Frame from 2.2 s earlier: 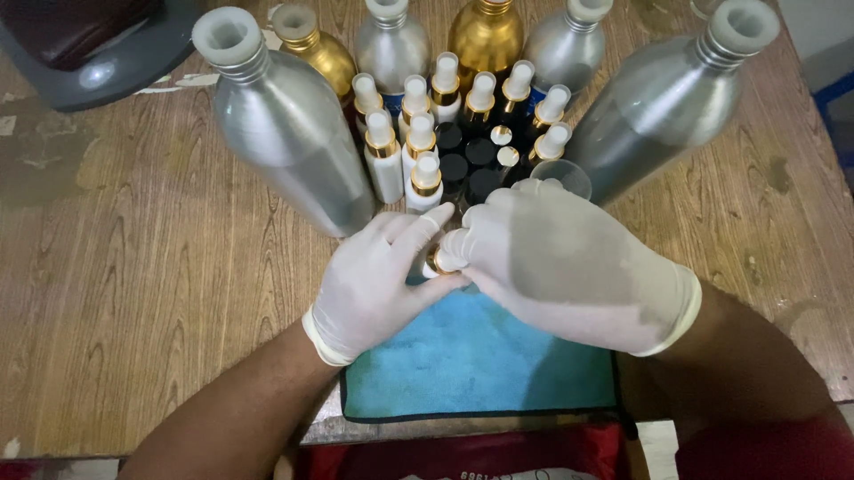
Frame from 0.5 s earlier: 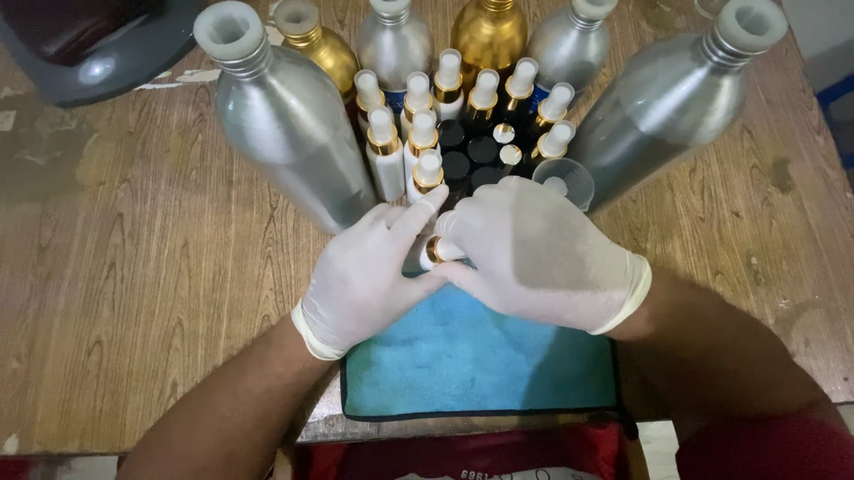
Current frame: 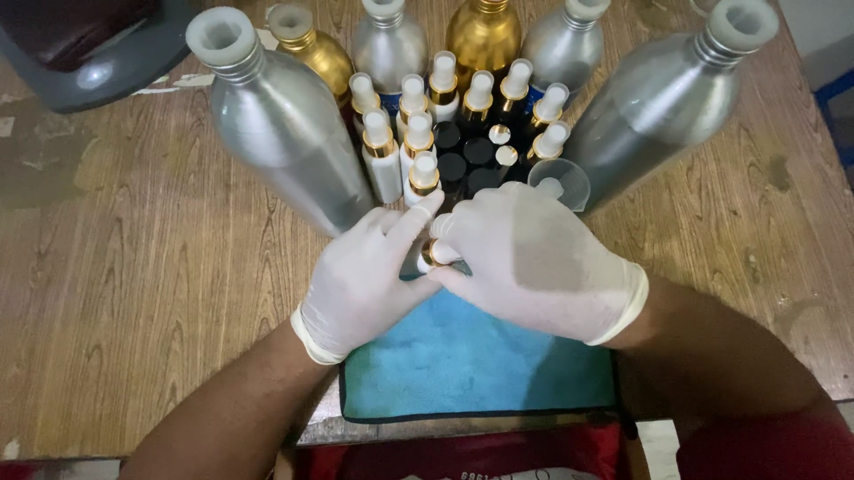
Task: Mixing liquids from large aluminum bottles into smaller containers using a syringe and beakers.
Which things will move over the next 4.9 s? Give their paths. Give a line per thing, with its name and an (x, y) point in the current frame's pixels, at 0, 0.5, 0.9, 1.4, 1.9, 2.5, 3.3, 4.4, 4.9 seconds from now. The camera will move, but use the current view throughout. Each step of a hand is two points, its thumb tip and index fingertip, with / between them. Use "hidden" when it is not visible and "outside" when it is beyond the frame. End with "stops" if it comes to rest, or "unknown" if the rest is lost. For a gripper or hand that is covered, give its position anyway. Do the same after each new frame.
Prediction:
white spray bottle with gold collar: (427, 256) (424, 256) (416, 235) (386, 212) (384, 207) (378, 202) (379, 202) (387, 195) (387, 195)
white plastic bottle: (414, 157) (414, 157) (414, 157) (414, 157) (414, 157) (414, 157) (414, 157) (451, 183) (432, 259)
gold spray pump with dip tube: (418, 137) (418, 137) (418, 137) (418, 137) (418, 137) (418, 137) (418, 137) (530, 154) (471, 235)
left hand: (444, 274)/(440, 196) (445, 269)/(437, 194) (438, 249)/(415, 177) (411, 212)/(378, 153) (401, 216)/(384, 165) (388, 210)/(377, 159) (393, 204)/(382, 161) (435, 258)/(370, 180) (448, 280)/(429, 224)
right hand: (438, 275)/(456, 258) (441, 277)/(442, 256) (435, 268)/(441, 225) (462, 226)/(462, 163) (408, 193)/(418, 159) (405, 175)/(409, 147) (412, 110)/(433, 97) (605, 96)/(576, 87) (476, 268)/(490, 186)

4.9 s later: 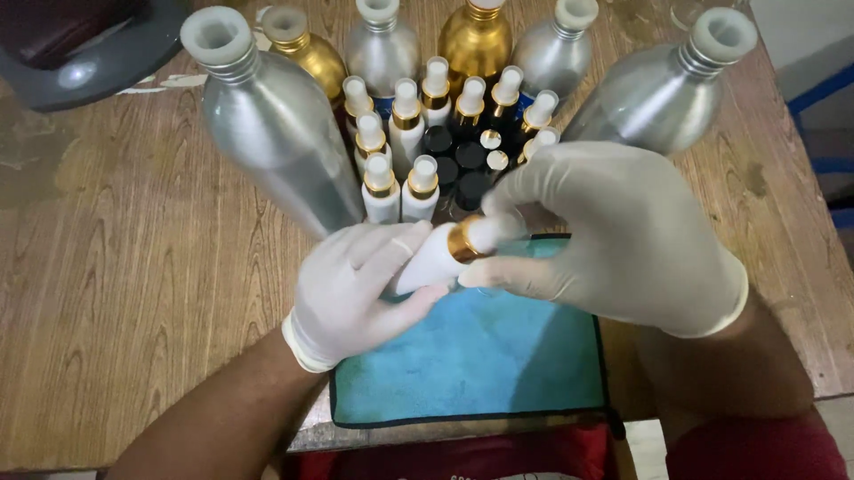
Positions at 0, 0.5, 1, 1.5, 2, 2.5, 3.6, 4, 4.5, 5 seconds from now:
white plastic bottle: (427, 264) (437, 265) (439, 269) (442, 269) (442, 267) (446, 268) (445, 264) (443, 261) (446, 247) (401, 226)
gold spray pump with dip tube: (467, 240) (480, 247) (482, 248) (485, 257) (486, 255) (492, 260) (493, 254) (491, 248) (525, 223) (800, 234)
left hand: (444, 285)/(425, 229) (457, 293)/(435, 234) (454, 300)/(440, 237) (452, 300)/(440, 236) (451, 297)/(441, 233) (453, 299)/(443, 237) (449, 296)/(441, 235) (448, 292)/(438, 231) (440, 281)/(426, 223) (410, 250)/(376, 192)
right hand: (474, 274)/(489, 192) (483, 248)/(541, 237) (491, 278)/(537, 233) (505, 283)/(523, 238) (496, 277)/(556, 247) (509, 301)/(533, 240) (520, 294)/(538, 224) (515, 279)/(516, 213) (572, 234)/(548, 212) (748, 212)/(757, 162)

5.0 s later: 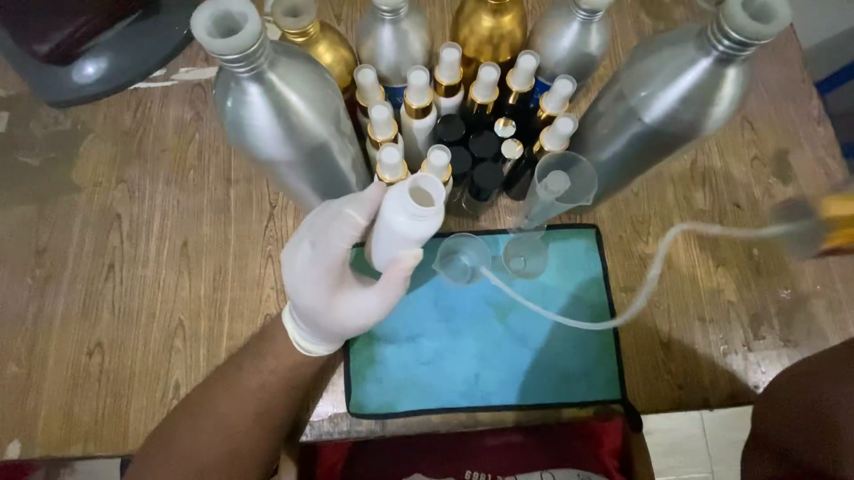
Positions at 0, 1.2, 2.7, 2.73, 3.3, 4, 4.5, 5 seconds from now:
white plastic bottle: (406, 223) (386, 223) (404, 217) (404, 218) (422, 218) (442, 227) (426, 203) (423, 199)
gold spray pump with dip tube: (817, 224) (540, 318) stops
white spray bottle with gold collar: (438, 169) (438, 169) (419, 143) stops
left hand: (415, 247)/(379, 189) (392, 245)/(356, 188) (402, 245)/(372, 179) (402, 245)/(372, 176) (420, 246)/(386, 187) (446, 259)/(411, 184) (408, 231)/(399, 193) (413, 231)/(405, 202)
right hand: (762, 202)/(771, 150) (442, 194)/(425, 121) (422, 119)/(435, 120) (421, 122)/(435, 121) (458, 256)/(416, 174) (449, 230)/(434, 211) (427, 211)/(420, 184) (426, 206)/(426, 190)

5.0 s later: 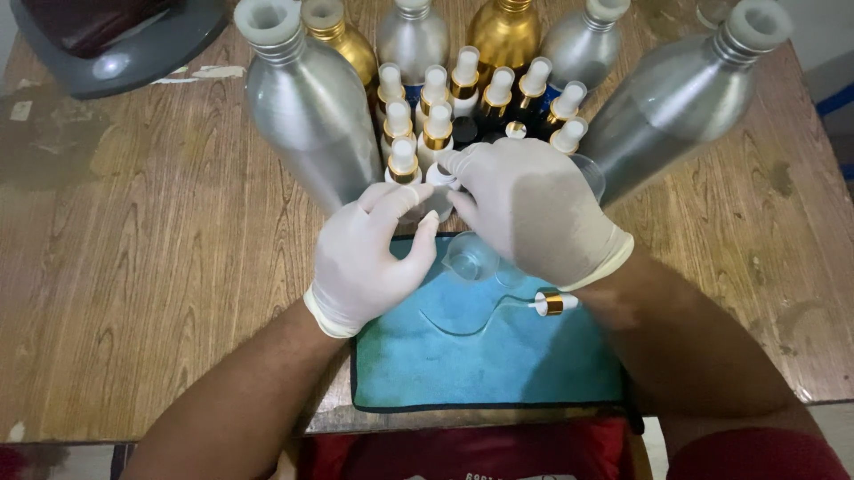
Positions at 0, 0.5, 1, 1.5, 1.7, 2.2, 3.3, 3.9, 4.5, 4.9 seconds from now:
clear plastic beaker with spout: (470, 257) (470, 257) (470, 257) (470, 257) (482, 264) (480, 272) stops
left hand: (432, 218)/(427, 189) (436, 223)/(448, 181) (469, 287)/(471, 223) (483, 299)/(487, 214) (485, 299)/(495, 213) (480, 307)/(490, 217) (476, 310)/(490, 222) (474, 309)/(490, 227) (465, 294)/(448, 250) (461, 292)/(433, 269)
right hand: (445, 194)/(446, 180) (528, 167)/(532, 113) (661, 222)/(670, 172) (537, 308)/(559, 276) (525, 296)/(549, 277) (509, 289)/(513, 273) (533, 314)/(547, 277) (510, 299)/(524, 281) (655, 242)/(679, 233) (653, 174)/(704, 119)

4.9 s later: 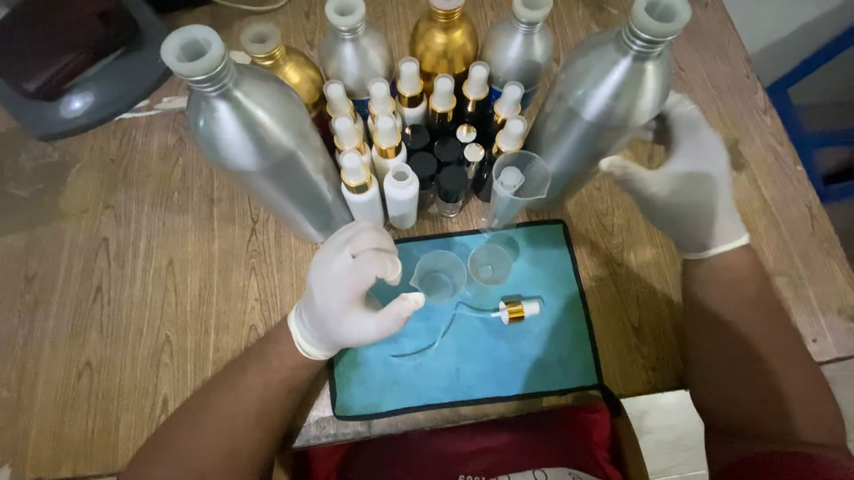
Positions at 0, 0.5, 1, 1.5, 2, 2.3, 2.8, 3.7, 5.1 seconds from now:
large aluminum bottle: (596, 107) (596, 107) (596, 107) (699, 165) (683, 244) (677, 236) (684, 238) (663, 251) (682, 242)
white plastic bottle stopper: (659, 15) (659, 15) (658, 13) (818, 48) hidden hidden hidden hidden hidden
left hand: (420, 298)/(389, 278) (419, 294)/(378, 289) (409, 282)/(375, 281) (441, 260)/(447, 212) (711, 206)/(790, 153) (714, 217)/(783, 162) (693, 216)/(741, 165) (758, 222)/(764, 116) (708, 191)/(764, 134)
right hand: (596, 164)/(642, 106) (574, 170)/(612, 99) (558, 163)/(600, 103) (646, 198)/(682, 112) (618, 207)/(652, 119) (612, 281)/(625, 170) (609, 284)/(626, 173) (584, 292)/(587, 227) (595, 283)/(621, 168)

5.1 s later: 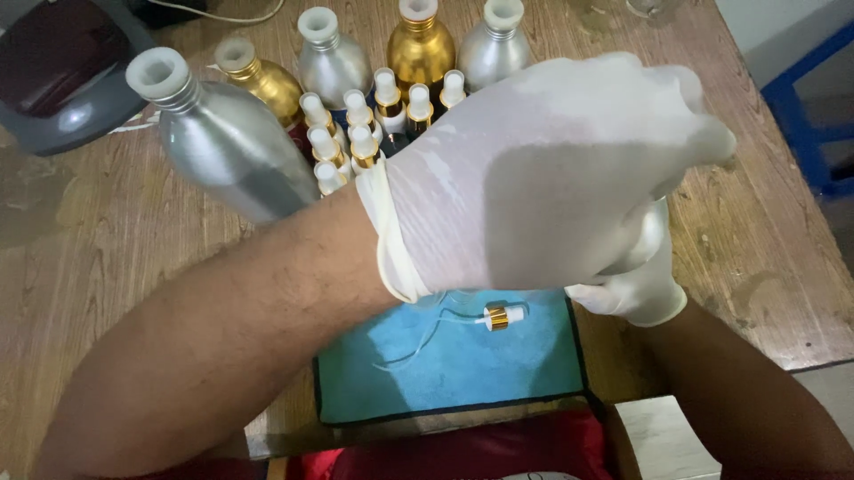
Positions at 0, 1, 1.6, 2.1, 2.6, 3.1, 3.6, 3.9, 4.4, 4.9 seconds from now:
large aluminum bottle: (640, 244) (596, 243) (579, 257) (569, 263) (564, 259) stops
white plastic bottle stopper: hidden (358, 265) (361, 287) (369, 280) stops
left hand: (660, 194)/(709, 136) (350, 291)/(360, 249) (356, 301)/(351, 277) (366, 294)/(367, 268) stops
right hand: (568, 285)/(594, 169) (559, 308)/(567, 212) (566, 304)/(576, 193) (574, 312)/(576, 212) (571, 297)/(577, 202) stops

